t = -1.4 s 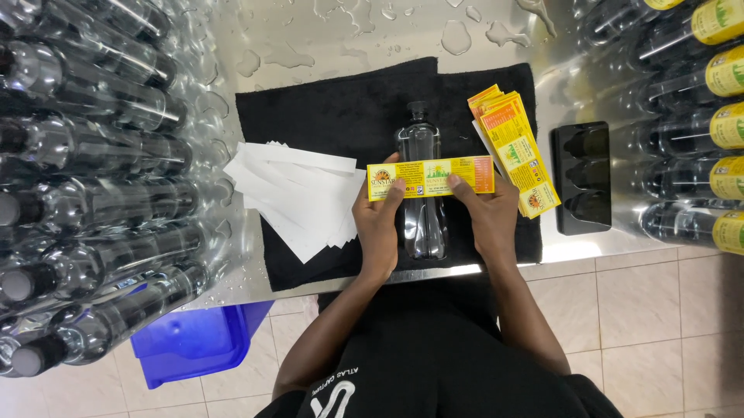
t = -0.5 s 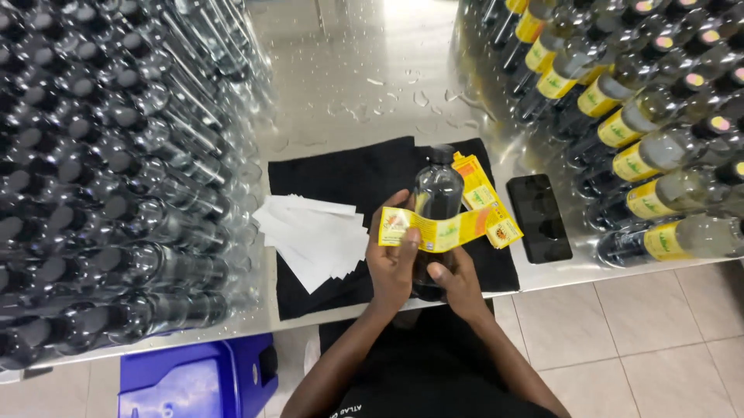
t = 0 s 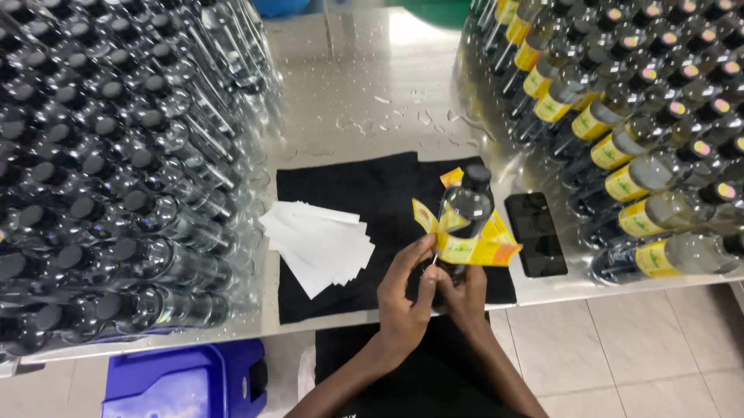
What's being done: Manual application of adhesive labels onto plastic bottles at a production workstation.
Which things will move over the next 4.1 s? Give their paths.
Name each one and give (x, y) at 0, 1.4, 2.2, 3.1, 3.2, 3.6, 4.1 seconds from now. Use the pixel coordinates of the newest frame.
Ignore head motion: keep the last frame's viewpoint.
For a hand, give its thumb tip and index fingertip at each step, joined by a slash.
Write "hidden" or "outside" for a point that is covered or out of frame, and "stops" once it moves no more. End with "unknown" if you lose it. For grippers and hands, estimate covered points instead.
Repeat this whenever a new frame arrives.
clear plastic bottle with black cap: (462, 226) (422, 251) (409, 248) (416, 254) (416, 253) (415, 245) (414, 247)
yellow adhesive label: (462, 247) (425, 251) (417, 259) (422, 264) (421, 264) (420, 250) (424, 256)
left hand: (433, 270)/(430, 239) (436, 262)/(382, 195) (429, 242)/(409, 200) (441, 253)/(434, 241) (431, 253)/(431, 237) (445, 250)/(418, 212) (433, 240)/(419, 217)
right hand: (437, 269)/(446, 253) (453, 275)/(412, 286) (425, 287)/(414, 262) (418, 299)/(432, 272) (415, 300)/(432, 271) (415, 290)/(440, 253) (413, 290)/(443, 258)

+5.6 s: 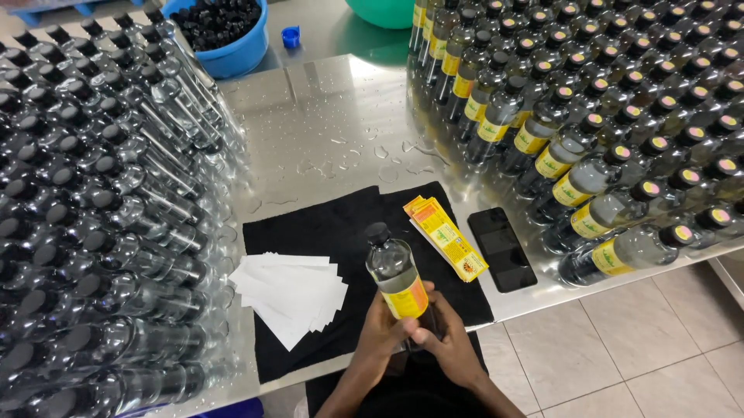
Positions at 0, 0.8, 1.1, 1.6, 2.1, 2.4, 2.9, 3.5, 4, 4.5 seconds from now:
clear plastic bottle with black cap: (401, 284) (520, 241) (524, 150) (509, 141) (513, 140) (512, 147) stops
yellow adhesive label: (406, 298) (503, 244) (515, 162) (502, 152) stops
black smartphone: (502, 250) (502, 250) (502, 250) (502, 250) (502, 250) (502, 250) (497, 246) (480, 248) (473, 251) (477, 256)
left hand: (418, 320)/(416, 280) (429, 318)/(407, 269) (406, 311)/(396, 281) (400, 315)/(401, 293) (392, 322)/(394, 302) (389, 322)/(391, 302) (318, 319)/(316, 300) (307, 340)/(275, 305) (293, 342)/(258, 312) outside
right hand: (412, 329)/(408, 294) (480, 261)/(509, 238) (493, 173)/(526, 155) (482, 168)/(510, 184) (494, 169)/(513, 165) (490, 208)/(518, 201) (477, 250)/(512, 220) (461, 251)/(496, 217) (456, 256)/(491, 222) (307, 368)/(303, 317)

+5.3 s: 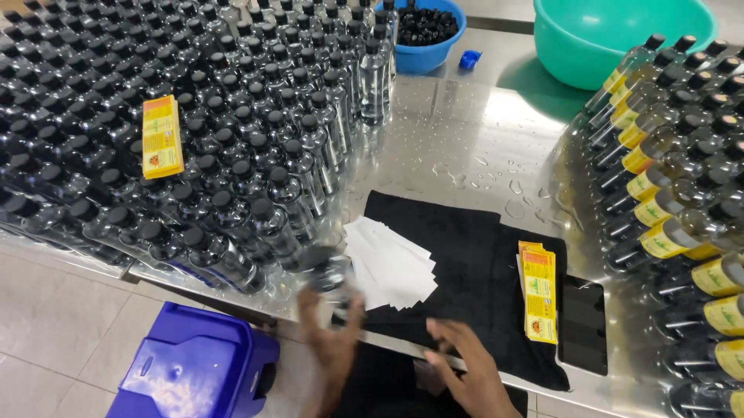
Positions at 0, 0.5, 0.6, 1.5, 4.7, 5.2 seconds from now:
clear plastic bottle with black cap: (329, 282) (479, 283) stops
left hand: (360, 296)/(327, 274) (463, 275)/(458, 259) (457, 276)/(453, 258) (382, 373)/(373, 343) unknown
right hand: (429, 355)/(429, 324) (476, 296)/(485, 271) (476, 292)/(483, 271) (471, 301)/(490, 272) unknown

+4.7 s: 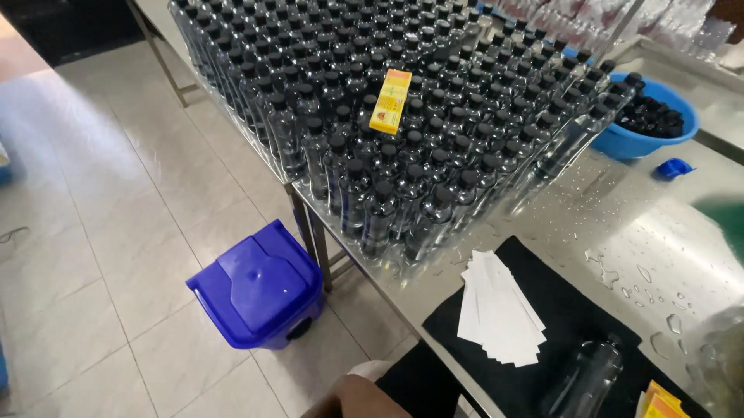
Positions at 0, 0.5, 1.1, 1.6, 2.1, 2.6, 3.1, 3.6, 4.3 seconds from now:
yellow adhesive label: hidden hidden outside outside outside outside outside (613, 407) outside

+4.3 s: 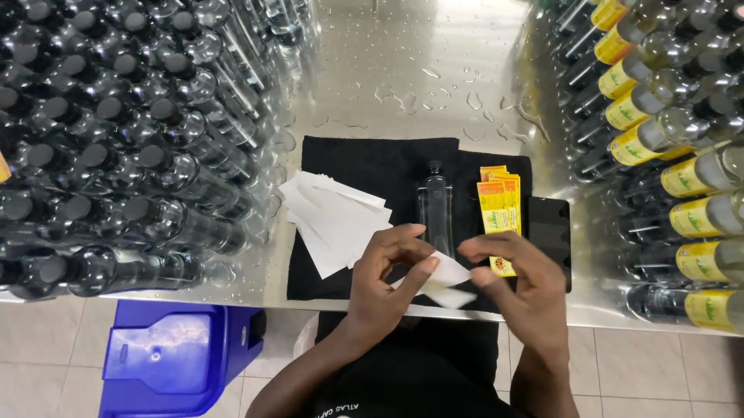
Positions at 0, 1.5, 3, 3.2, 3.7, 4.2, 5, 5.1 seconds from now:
yellow adhesive label: (448, 290) (556, 254) (427, 240) (422, 294) (422, 297) (457, 256) (447, 217) (446, 216)
white label backing paper: (439, 271) (320, 202) hidden hidden hidden hidden hidden hidden
left hand: (434, 263)/(422, 229) (269, 173)/(281, 168) (413, 240)/(400, 207) (435, 273)/(415, 206) (428, 283)/(406, 212) (449, 313)/(453, 304) (428, 208)/(415, 201) (426, 204)/(415, 197)
right hand: (474, 269)/(465, 250) (601, 286)/(602, 277) (541, 259)/(520, 256) (458, 278)/(456, 265) (449, 341)/(432, 276) (478, 258)/(483, 253) (473, 208)/(473, 216) (472, 207)/(472, 215)

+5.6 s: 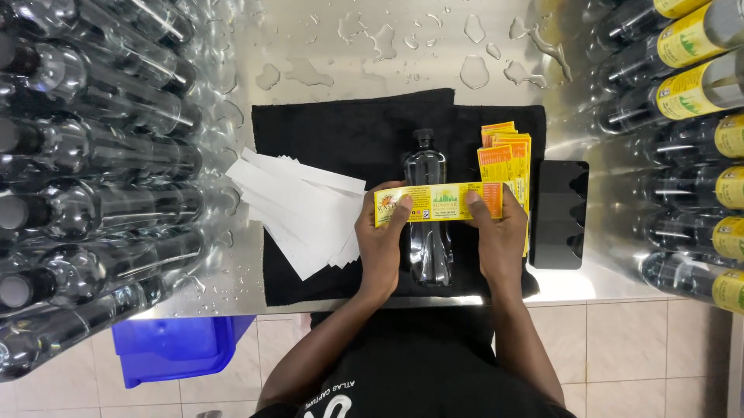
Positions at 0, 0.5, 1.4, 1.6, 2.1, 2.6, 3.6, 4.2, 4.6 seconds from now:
clear plastic bottle with black cap: (428, 210) (428, 210) (428, 210) (428, 210) (427, 209) (429, 234) (439, 264) (415, 286) (413, 280)
yellow adhesive label: (438, 202) (438, 203) (438, 204) (438, 203) (431, 204) (429, 248) (460, 306) (441, 326) (432, 320)
left hand: (412, 198)/(399, 183) (410, 199)/(400, 185) (411, 203)/(401, 188) (411, 202)/(401, 188) (413, 202)/(396, 179) (404, 250)/(383, 212) (383, 304)/(420, 252) (372, 364)/(380, 245) (380, 373)/(360, 228)
right hand: (470, 192)/(472, 195) (471, 194)/(472, 194) (469, 195)/(471, 195) (469, 195)/(471, 194) (451, 199)/(461, 205) (438, 300)/(443, 229) (426, 282)/(470, 254) (415, 302)/(451, 275) (399, 327)/(434, 287)

